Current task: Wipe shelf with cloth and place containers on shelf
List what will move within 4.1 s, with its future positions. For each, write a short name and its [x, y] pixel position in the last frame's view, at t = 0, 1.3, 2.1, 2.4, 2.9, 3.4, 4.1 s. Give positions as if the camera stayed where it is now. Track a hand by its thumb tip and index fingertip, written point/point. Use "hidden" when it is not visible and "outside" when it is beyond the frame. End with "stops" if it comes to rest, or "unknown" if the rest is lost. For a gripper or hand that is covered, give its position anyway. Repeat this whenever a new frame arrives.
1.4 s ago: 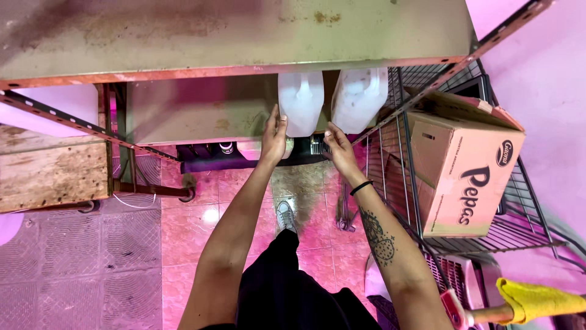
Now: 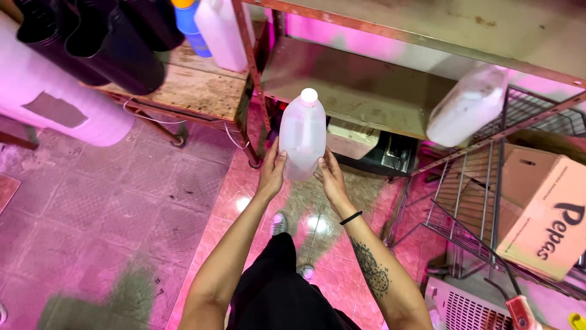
translucent plastic jug with white cap: [302, 136] [172, 56] stops
translucent plastic jug with blue and black label: [467, 106] [467, 106] [467, 106] [467, 106] [467, 106] [454, 119] [385, 140]
left hand: [284, 152]/[279, 136] [139, 69]/[137, 61] [305, 143]/[311, 136] [383, 148]/[386, 139] [454, 112]/[444, 103] [458, 105]/[447, 96] [374, 154]/[366, 138]
right hand: [320, 156]/[326, 143] [183, 71]/[198, 64] [376, 168]/[380, 157] [441, 173]/[444, 165] [483, 135]/[483, 133] [489, 117]/[489, 116] [410, 161]/[412, 153]

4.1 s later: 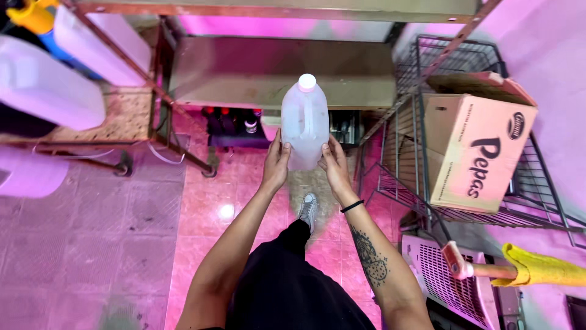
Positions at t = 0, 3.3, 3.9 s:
yellow cleaning cloth: [542, 270] [549, 268] outside
left hand: [288, 143]/[280, 128] [308, 329]/[309, 314] [245, 181]/[241, 186]
right hand: [323, 142]/[329, 131] [525, 261]/[560, 277] outside

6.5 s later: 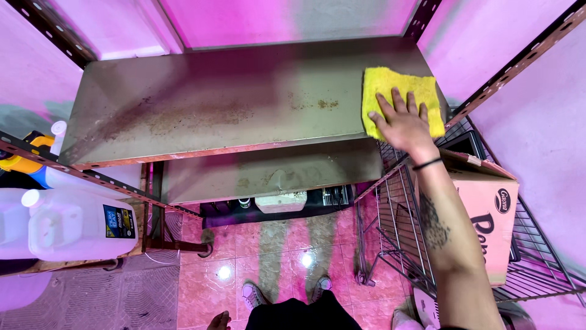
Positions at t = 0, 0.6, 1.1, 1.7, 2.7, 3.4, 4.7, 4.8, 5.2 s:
yellow cleaning cloth: [402, 104] [389, 105] [351, 127] [325, 130] [247, 142] [240, 148] [204, 121] [189, 105] [162, 147]
left hand: [228, 304]/[229, 307] [230, 302]/[231, 305] [229, 301]/[229, 302] [224, 304]/[226, 306] [214, 313]/[217, 315] [207, 317]/[210, 318] outside outside outside
right hand: [371, 110]/[378, 93] [357, 114]/[365, 95] [330, 150]/[330, 126] [304, 155]/[302, 130] [224, 179]/[223, 145] [223, 183]/[221, 152] [180, 148]/[186, 121] [159, 129]/[171, 102] [141, 183]/[144, 152]

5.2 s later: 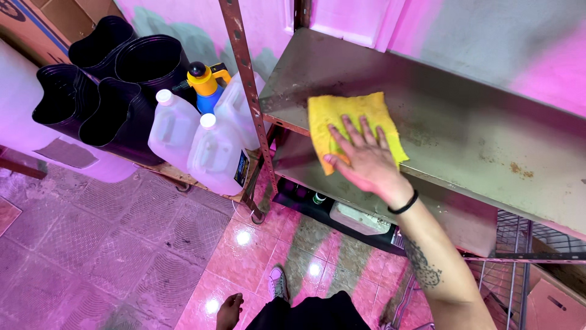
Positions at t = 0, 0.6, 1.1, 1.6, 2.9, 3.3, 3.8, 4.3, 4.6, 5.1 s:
yellow cleaning cloth: [354, 130] [337, 119] [310, 121] [336, 117] [419, 166] [505, 149] [562, 184] [559, 211] [552, 178] outside
left hand: [242, 289]/[243, 293] [238, 289]/[239, 293] [233, 289]/[236, 292] [238, 284]/[239, 287] [257, 275]/[255, 277] [260, 275]/[257, 278] [268, 273]/[265, 275] [281, 272]/[277, 274] [286, 274]/[282, 275] [294, 279]/[289, 280]
right hand: [325, 154]/[328, 125] [309, 143]/[311, 116] [282, 148]/[285, 118] [303, 134]/[311, 107] [387, 187]/[396, 154] [465, 143]/[481, 127] [519, 174]/[533, 158] [522, 216]/[528, 192] [510, 175]/[522, 158] outside

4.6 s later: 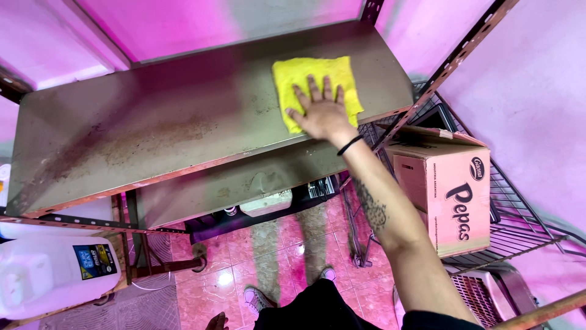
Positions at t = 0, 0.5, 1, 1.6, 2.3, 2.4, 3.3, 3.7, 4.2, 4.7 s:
yellow cleaning cloth: [317, 92] [374, 79] [377, 98] [339, 106] [308, 103] [286, 95] [274, 186] [259, 176] [247, 185] [230, 197]
left hand: [226, 303]/[227, 306] [236, 301]/[236, 303] [250, 302]/[250, 305] [249, 310]/[250, 312] [232, 319]/[234, 319] [231, 317]/[235, 318] [275, 303]/[276, 301] [275, 309]/[276, 307] stops
right hand: [287, 110]/[294, 88] [339, 87]/[350, 68] [353, 115]/[354, 92] [318, 129]/[316, 107] [280, 124]/[286, 99] [252, 117]/[262, 90] [278, 200]/[279, 184] [242, 191]/[247, 173] [234, 204]/[238, 187] [220, 218]/[221, 201]

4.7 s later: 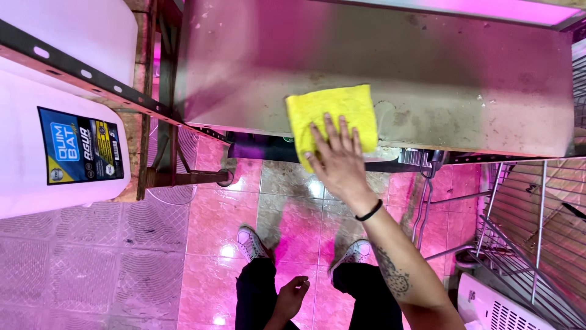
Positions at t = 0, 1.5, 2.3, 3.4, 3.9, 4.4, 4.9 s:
yellow cleaning cloth: [331, 123] [218, 89] [251, 123] [328, 113] [386, 98] [431, 108] [446, 127]
right hand: [305, 152]/[311, 122] [191, 115]/[198, 84] [228, 160]/[234, 127] [297, 137]/[308, 106] [344, 107]/[365, 81] [390, 113]/[408, 91] [409, 141]/[423, 118]

